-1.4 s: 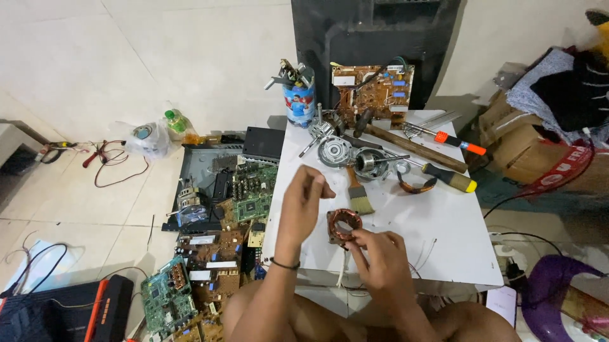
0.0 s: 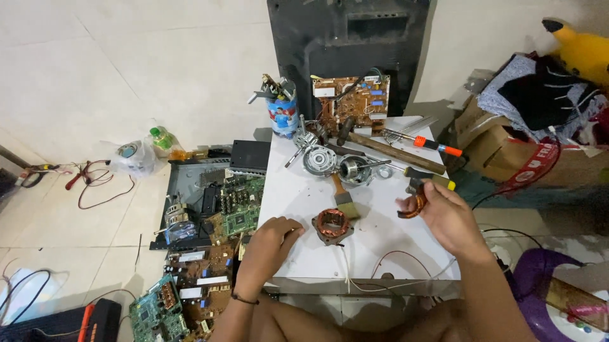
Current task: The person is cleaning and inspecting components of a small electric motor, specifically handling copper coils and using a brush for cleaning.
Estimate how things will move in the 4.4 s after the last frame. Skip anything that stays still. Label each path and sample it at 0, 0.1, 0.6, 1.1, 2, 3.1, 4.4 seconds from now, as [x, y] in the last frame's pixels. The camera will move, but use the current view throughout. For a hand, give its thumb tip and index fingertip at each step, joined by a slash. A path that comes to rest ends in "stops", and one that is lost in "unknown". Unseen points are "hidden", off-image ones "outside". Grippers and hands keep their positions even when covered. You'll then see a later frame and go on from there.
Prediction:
curved copper coil with black ends: [414, 203] [415, 207] [447, 223] [473, 199] [547, 204] [506, 250] [407, 197]
left hand: [300, 234]/[299, 231] [303, 233]/[301, 230] [292, 226]/[293, 223] [299, 229]/[298, 227] [287, 224]/[290, 226] [239, 162]/[235, 161] [331, 216]/[320, 182]
right hand: [431, 187]/[415, 189] [424, 185]/[409, 193] [430, 236]/[414, 222] [449, 211]/[466, 183] [525, 220]/[531, 183] [488, 269]/[494, 240] [422, 198]/[408, 189]

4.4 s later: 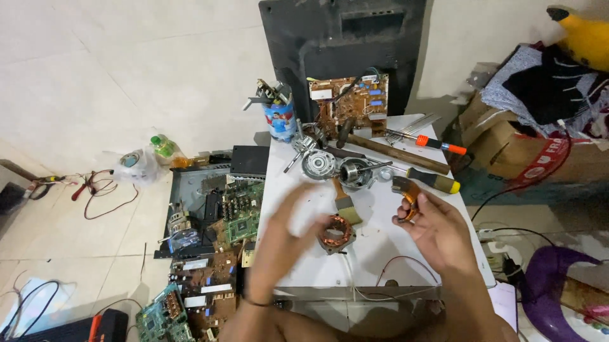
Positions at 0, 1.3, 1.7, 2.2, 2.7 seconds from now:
curved copper coil with black ends: [408, 199] [416, 205] [407, 200] [393, 220] [393, 220]
left hand: [329, 222]/[317, 187] [363, 206]/[373, 204] [340, 203]/[355, 203] [361, 221]/[370, 216] [306, 225]/[306, 219]
right hand: [424, 200]/[409, 191] [424, 211]/[413, 201] [409, 201]/[406, 198] [360, 251]/[355, 225] [349, 246]/[346, 240]

